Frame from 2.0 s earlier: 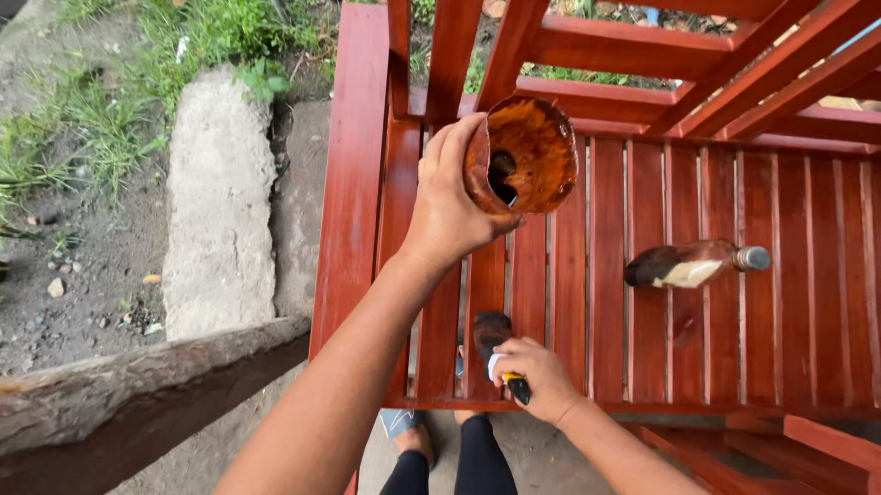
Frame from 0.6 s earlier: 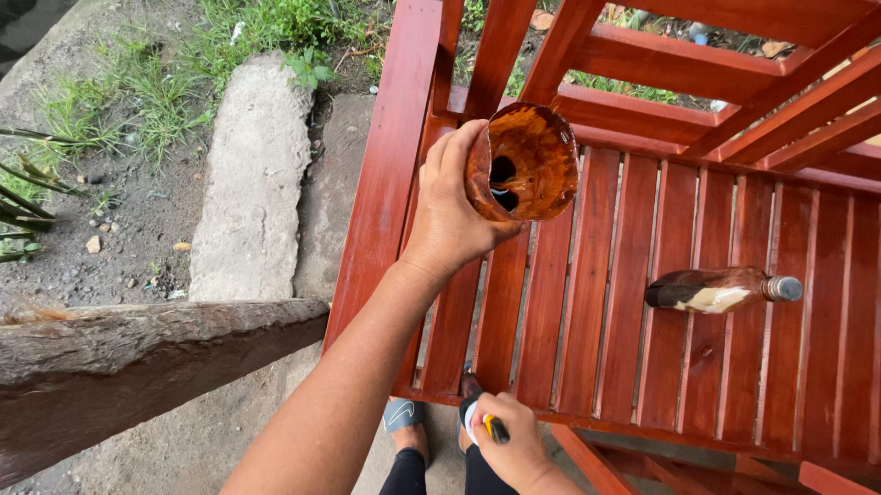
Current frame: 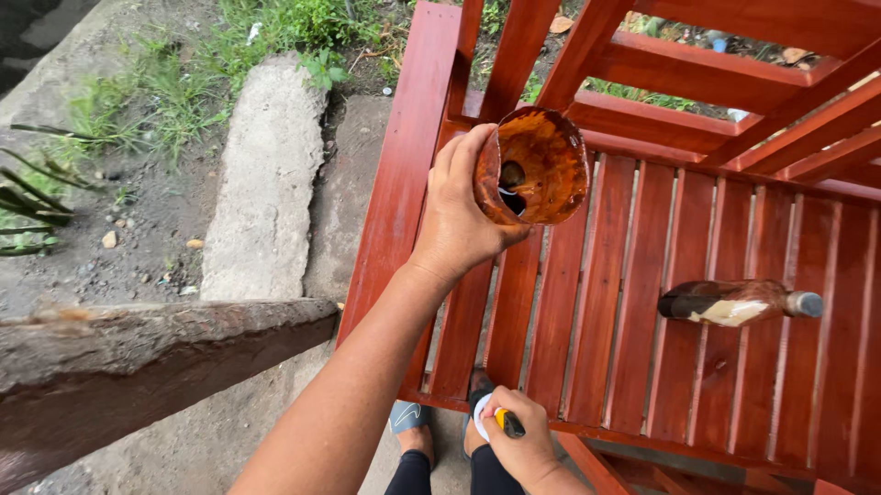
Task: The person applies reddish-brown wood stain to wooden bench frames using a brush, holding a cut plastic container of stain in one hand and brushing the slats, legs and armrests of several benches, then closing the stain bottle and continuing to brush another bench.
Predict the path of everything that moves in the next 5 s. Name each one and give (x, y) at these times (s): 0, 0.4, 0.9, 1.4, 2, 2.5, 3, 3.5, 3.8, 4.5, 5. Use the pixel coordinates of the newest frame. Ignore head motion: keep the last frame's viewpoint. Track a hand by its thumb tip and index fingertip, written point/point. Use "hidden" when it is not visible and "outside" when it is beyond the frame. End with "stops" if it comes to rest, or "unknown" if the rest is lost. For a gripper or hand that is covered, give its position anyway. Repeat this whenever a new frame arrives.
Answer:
cut plastic stain container: (530, 168) (525, 160) (529, 163) (544, 169) (515, 152) (546, 157) (595, 174) (606, 196) (602, 203) (578, 191) (553, 179)
paintbrush with yellow and black handle: (491, 410) (478, 439) (486, 404) (550, 386) (592, 182) (574, 239) (550, 386) (541, 455) (546, 456) (561, 294) (537, 395)
left hand: (527, 223)/(486, 125) (519, 218)/(481, 118) (523, 221)/(484, 123) (544, 221)/(505, 127) (516, 205)/(474, 115) (546, 209)/(509, 120) (584, 231)/(558, 131) (594, 259)/(573, 153) (588, 263)/(571, 160) (564, 251)/(543, 149) (549, 232)/(519, 141)
right hand: (487, 418)/(495, 417) (482, 456)/(484, 451) (489, 417)/(490, 411) (558, 401)/(557, 398) (598, 196)/(592, 187) (571, 259)/(569, 255) (554, 411)/(552, 409) (546, 482)/(545, 481) (552, 488)/(552, 482) (555, 292)/(562, 287) (532, 399)/(538, 395)

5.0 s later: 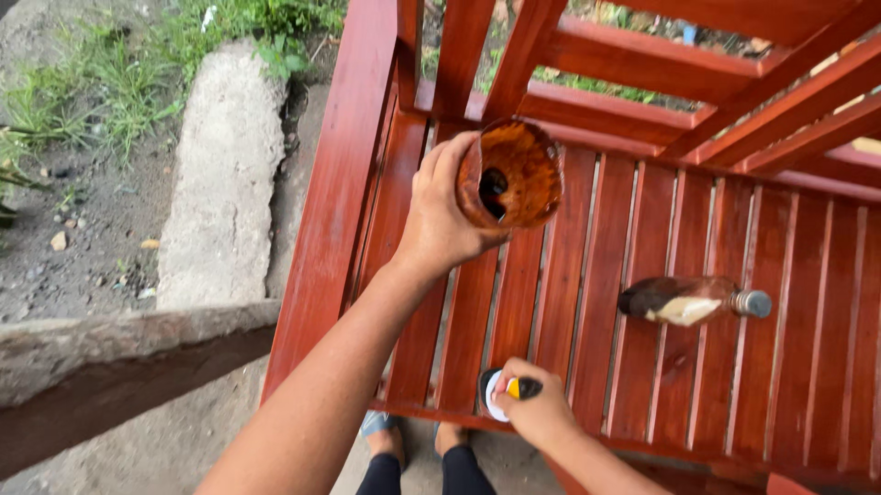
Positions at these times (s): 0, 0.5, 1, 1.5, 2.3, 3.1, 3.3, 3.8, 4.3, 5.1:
cut plastic stain container: (508, 175) (481, 163) (470, 156) (480, 145) (508, 153) (585, 197) (586, 205) (560, 201) (530, 189) (505, 192)
paintbrush with yellow and black handle: (502, 392) (532, 230) (543, 162) (552, 186) (565, 202) (539, 399) (540, 431) (573, 403) (595, 243) (601, 186)
left hand: (506, 229)/(471, 135) (480, 212)/(439, 123) (474, 204)/(426, 119) (483, 194)/(437, 107) (509, 208)/(464, 114) (570, 258)/(555, 152) (572, 264)/(560, 157) (549, 255)/(530, 155) (524, 240)/(497, 145) (505, 242)/(473, 152)
right hand: (498, 396)/(503, 392) (525, 230)/(534, 220) (536, 159)/(543, 156) (556, 197)/(546, 188) (574, 217)/(562, 213) (546, 421)/(540, 420) (547, 456)/(541, 456) (568, 408)/(571, 398) (589, 243)/(599, 235) (597, 186)/(603, 183)

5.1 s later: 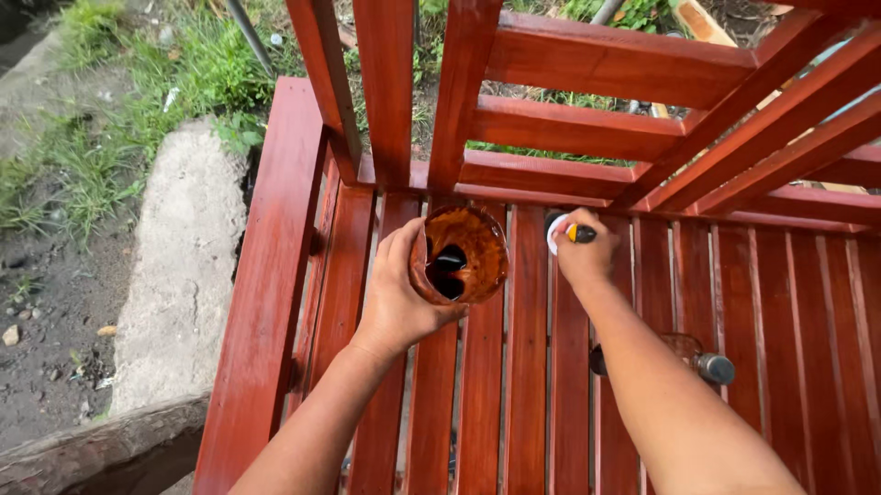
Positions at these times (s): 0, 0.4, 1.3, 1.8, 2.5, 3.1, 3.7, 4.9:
cut plastic stain container: (458, 256) (499, 270) (549, 302) (477, 266) (457, 254) (502, 288) (537, 306) (482, 313)
paintbrush with yellow and black handle: (563, 232) (564, 296) outside (559, 311) (534, 241) (539, 393) outside outside
left hand: (465, 307)/(421, 219) (501, 319)/(464, 221) (533, 351)/(513, 241) (479, 318)/(445, 223) (470, 310)/(421, 221) (497, 329)/(469, 230) (531, 348)/(499, 234) (495, 349)/(454, 245)
right hand: (559, 233)/(564, 230) (560, 296)/(560, 292) outside (552, 309)/(558, 306) (534, 252)/(529, 249) (544, 397)/(535, 396) outside outside

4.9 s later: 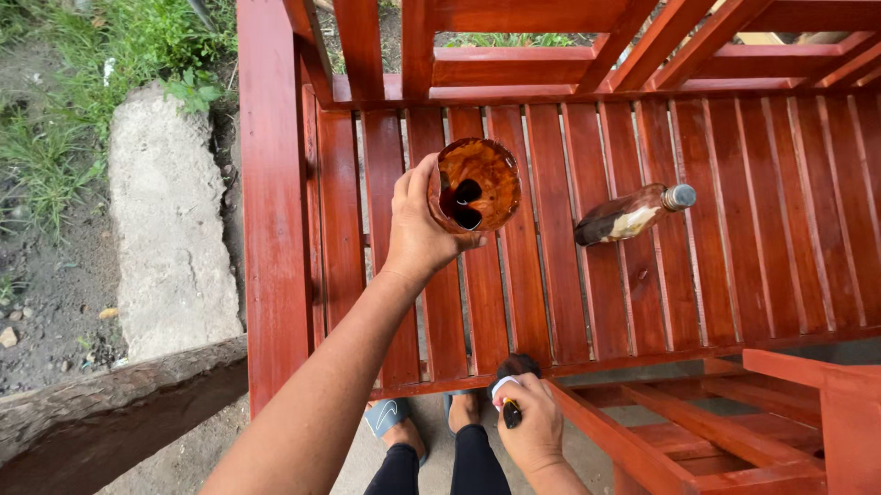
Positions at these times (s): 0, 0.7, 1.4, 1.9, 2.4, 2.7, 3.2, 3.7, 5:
cut plastic stain container: (474, 187) (431, 212) (438, 229) (442, 227) stops
paintbrush with yellow and black handle: (509, 392) (563, 209) (441, 207) (441, 206) (442, 194) stops
glass stain bottle: (629, 217) (629, 217) (629, 217) (629, 217) (628, 209) (590, 217) (542, 264) (519, 243) (535, 256)
silver bottle cap: (680, 197) (680, 197) (680, 197) (680, 197) (669, 189) (622, 169) (660, 95) hidden (399, 203)
left hand: (488, 244)/(436, 153) (459, 253)/(418, 201) (449, 261)/(402, 220) (435, 276)/(393, 226) (351, 262)/(348, 232) (510, 181)/(509, 155) (557, 225)/(590, 211) (495, 211)/(521, 197) (413, 218)/(411, 197)
right hand: (508, 407)/(504, 403) (556, 222)/(569, 200) (519, 264)/(534, 254) (586, 252)/(662, 206) (583, 233)/(652, 182) (541, 258)/(584, 180) (510, 325)/(500, 253) (487, 285)/(499, 209) (512, 289)/(495, 226)

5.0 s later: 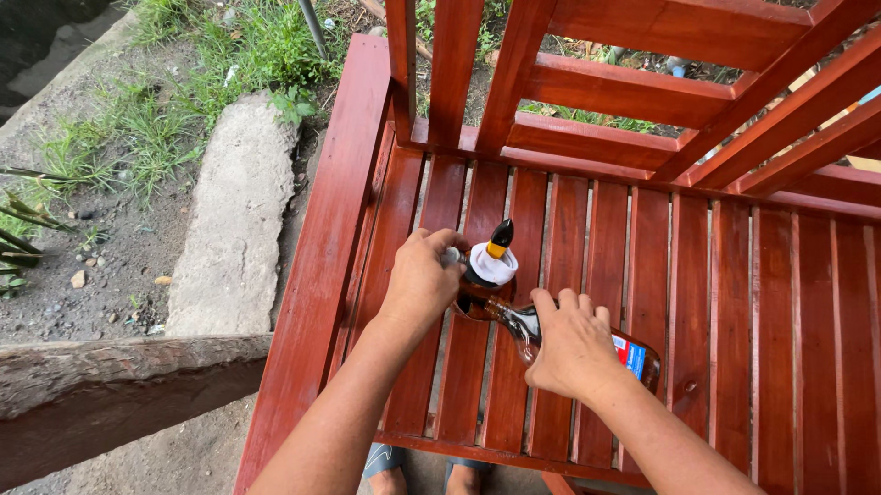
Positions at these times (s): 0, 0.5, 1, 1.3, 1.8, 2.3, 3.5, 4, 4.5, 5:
cut plastic stain container: (482, 287) (482, 287) (482, 287) (482, 287) (482, 287) (482, 287) (485, 287) (496, 290) (520, 253) (504, 193)
paintbrush with yellow and black handle: (491, 260) (491, 260) (491, 260) (491, 260) (491, 260) (491, 260) (495, 262) (504, 267) (534, 226) (533, 160)
glass stain bottle: (578, 344) (582, 336) (560, 331) (551, 322) (544, 323) (570, 309) (638, 262) (645, 275) stops
silver bottle cap: (450, 256) (454, 252) (483, 274) (502, 282) (520, 277) hidden (688, 247) (692, 238) stops
left hand: (460, 265)/(462, 245) (456, 266)/(461, 242) (486, 292)/(481, 270) (498, 298)/(495, 276) (515, 295)/(533, 275) (567, 258)/(578, 247) (501, 339)/(454, 246) (498, 323)/(471, 249) (511, 309)/(483, 181) (509, 254)/(456, 161)
right hand: (544, 363)/(539, 293) (550, 365)/(539, 298) (530, 366)/(530, 289) (523, 358)/(534, 276) (513, 358)/(530, 275) (518, 356)/(534, 269) (589, 284)/(680, 259) (526, 325)/(538, 270) (514, 284)/(538, 213) (492, 250)/(533, 156)

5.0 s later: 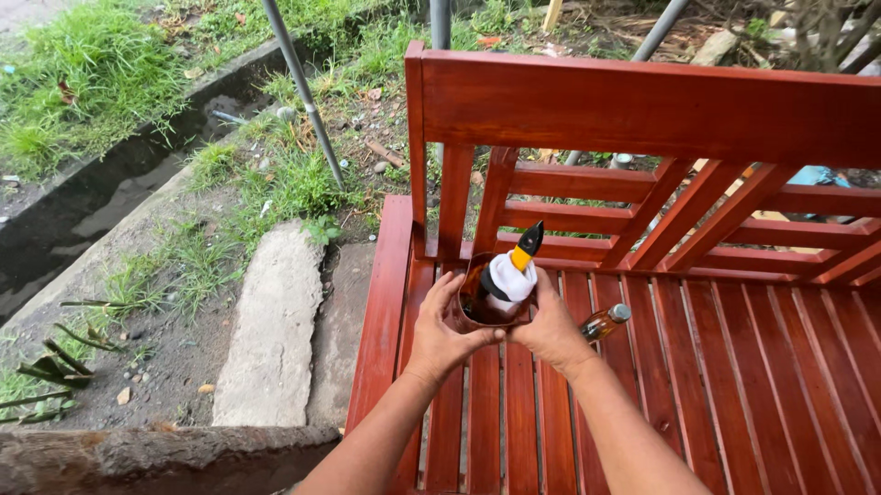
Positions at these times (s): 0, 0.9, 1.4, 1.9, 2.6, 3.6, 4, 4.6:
cut plastic stain container: (494, 296) (452, 255) (422, 219) (467, 205) (448, 210) (388, 217) (394, 205) (352, 225)
paintbrush with yellow and black handle: (509, 274) (469, 217) (433, 182) (482, 168) (466, 169) (420, 170) (417, 171) (368, 207)
left hand: (504, 334)/(458, 270) (474, 296)/(400, 207) (451, 267)/(387, 195) (485, 253)/(420, 175) (470, 256)/(417, 194) (434, 261)/(391, 186) (434, 257)/(376, 178) (414, 266)/(353, 182)
right hand: (492, 332)/(511, 264) (500, 273)/(472, 223) (457, 237)/(435, 183) (489, 217)/(479, 162) (501, 225)/(487, 193) (463, 138)/(443, 101) (457, 130)/(436, 95) (379, 200)/(389, 174)

